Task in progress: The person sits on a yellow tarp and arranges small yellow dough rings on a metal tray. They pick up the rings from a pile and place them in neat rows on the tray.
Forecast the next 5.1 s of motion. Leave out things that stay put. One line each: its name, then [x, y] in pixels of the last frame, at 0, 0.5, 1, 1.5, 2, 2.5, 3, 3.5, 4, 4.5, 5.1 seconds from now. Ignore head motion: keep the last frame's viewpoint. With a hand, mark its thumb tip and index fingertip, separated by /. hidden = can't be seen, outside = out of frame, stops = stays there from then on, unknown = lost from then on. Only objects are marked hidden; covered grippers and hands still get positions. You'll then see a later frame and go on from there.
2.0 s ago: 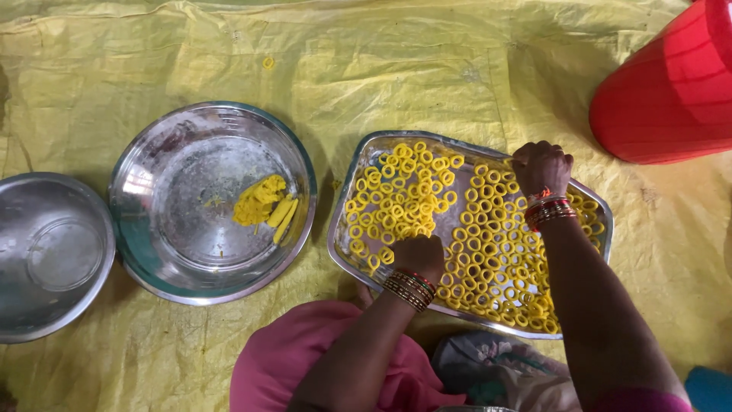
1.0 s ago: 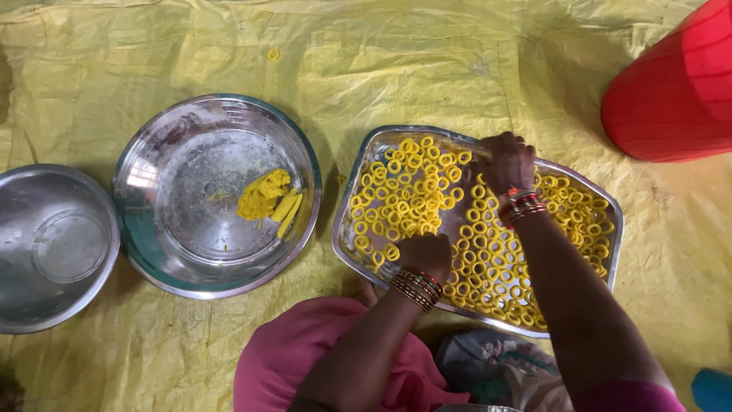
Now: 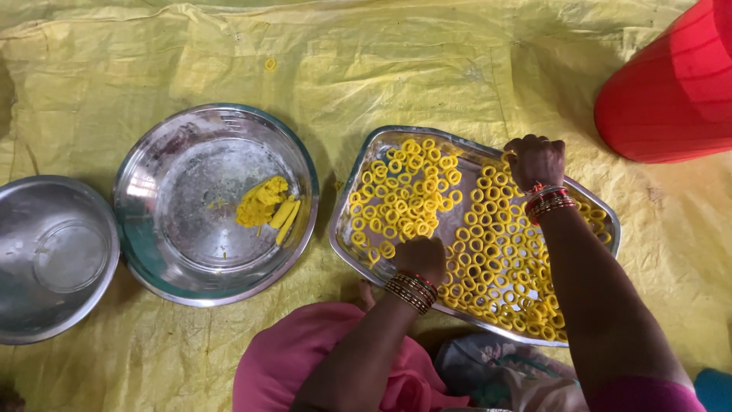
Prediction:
right hand: [506, 156]/[508, 149] [497, 159]/[497, 155] [459, 180]/[463, 172] [555, 175]/[556, 173] [499, 176]/[498, 172] [468, 177]/[465, 176] [469, 184]/[467, 177] [475, 182]/[476, 181] [535, 165]/[535, 165] [527, 171]/[525, 170] [470, 202]/[466, 198]

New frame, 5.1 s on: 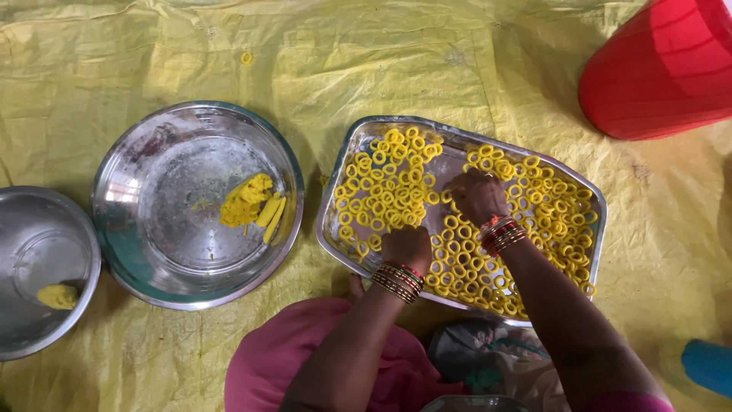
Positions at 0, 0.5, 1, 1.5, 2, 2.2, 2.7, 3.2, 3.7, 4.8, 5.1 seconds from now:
right hand: [454, 192]/[451, 188] [527, 160]/[527, 156] [505, 181]/[509, 162] [523, 157]/[518, 160] [513, 162]/[509, 161] [461, 184]/[461, 181] [444, 197]/[439, 190] [464, 162]/[467, 152] [454, 179]/[451, 177] [443, 178]/[450, 171] [443, 176]/[444, 174]

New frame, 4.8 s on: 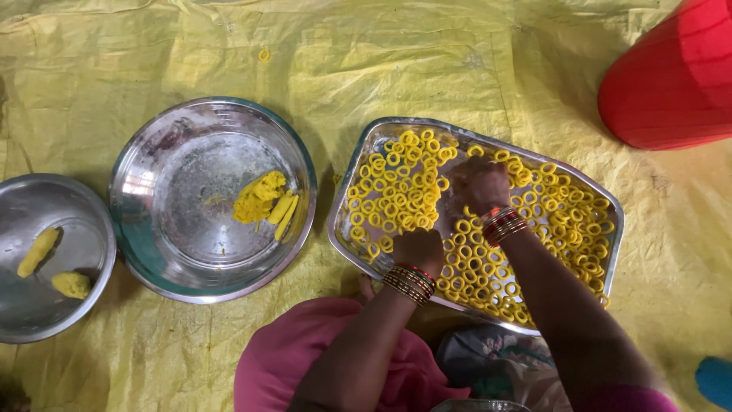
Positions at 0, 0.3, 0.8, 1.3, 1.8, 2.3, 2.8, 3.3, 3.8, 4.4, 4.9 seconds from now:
small yellow dough ring: hidden hidden hidden hidden [446, 188] [465, 177] stops
left hand: [434, 244]/[431, 244] [434, 243]/[432, 245] [435, 244]/[432, 246] [435, 242]/[432, 244] [435, 242]/[432, 243] [432, 238]/[430, 239] [429, 239]/[427, 239] [426, 241]/[422, 236] stops
right hand: [456, 179]/[463, 172] [456, 178]/[457, 175] [502, 148]/[505, 145] [458, 185]/[457, 181] [462, 180]/[456, 179] [469, 184]/[466, 183] [453, 201]/[448, 196] [463, 204]/[464, 201] [476, 196]/[462, 193] [443, 211]/[441, 203] [475, 194]/[476, 189]

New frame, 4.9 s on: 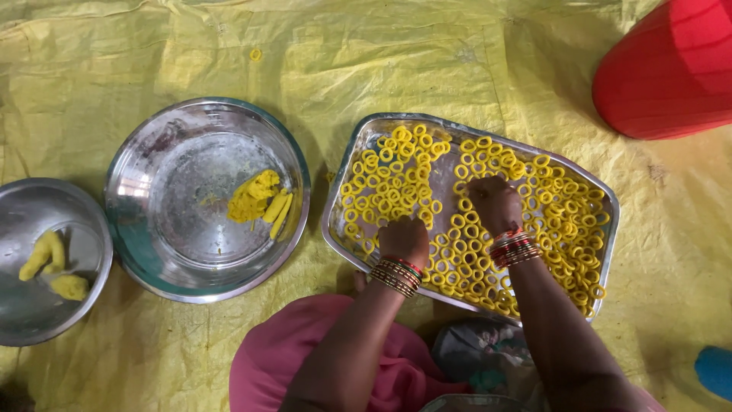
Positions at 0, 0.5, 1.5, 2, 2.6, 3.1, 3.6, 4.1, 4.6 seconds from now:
right hand: [471, 190]/[471, 186] [465, 198]/[458, 186] [465, 202]/[451, 197] [464, 209]/[451, 210] [468, 208]/[455, 209] [471, 208]/[458, 209] [469, 202]/[456, 200] [434, 216]/[436, 212] [435, 213]/[438, 206]

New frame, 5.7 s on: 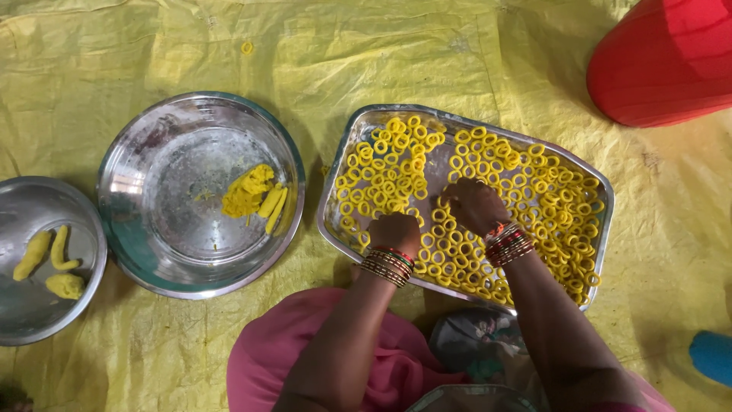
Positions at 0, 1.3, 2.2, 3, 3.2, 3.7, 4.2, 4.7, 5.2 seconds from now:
left hand: [408, 226]/[407, 230] [390, 219]/[388, 225] [398, 232]/[397, 235] [394, 249]/[392, 252] [395, 248]/[393, 251] [390, 239]/[387, 242] [375, 216]/[374, 221] stops
right hand: [447, 204]/[440, 204] [410, 263]/[411, 258] [419, 240]/[419, 236] [423, 244]/[413, 242] [423, 242]/[414, 240] [434, 229]/[420, 221] [433, 237]/[415, 225] [431, 235]/[415, 233] [426, 239]/[414, 236]

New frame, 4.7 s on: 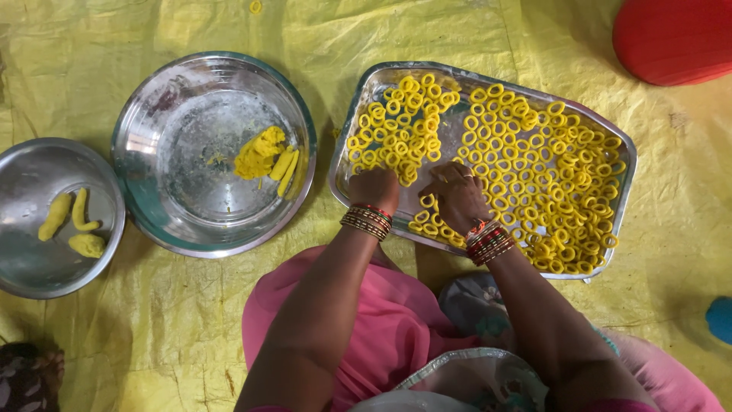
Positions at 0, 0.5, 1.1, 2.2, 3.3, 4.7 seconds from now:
left hand: [387, 180]/[386, 187] [386, 180]/[385, 187] [406, 192]/[406, 187] [410, 188]/[412, 185] [413, 184]/[419, 171] [404, 184]/[407, 182]
right hand: [441, 198]/[424, 196] [435, 202]/[423, 199] [442, 184]/[441, 176] [432, 193]/[427, 185] [457, 178]/[447, 167] [461, 182]/[445, 174]

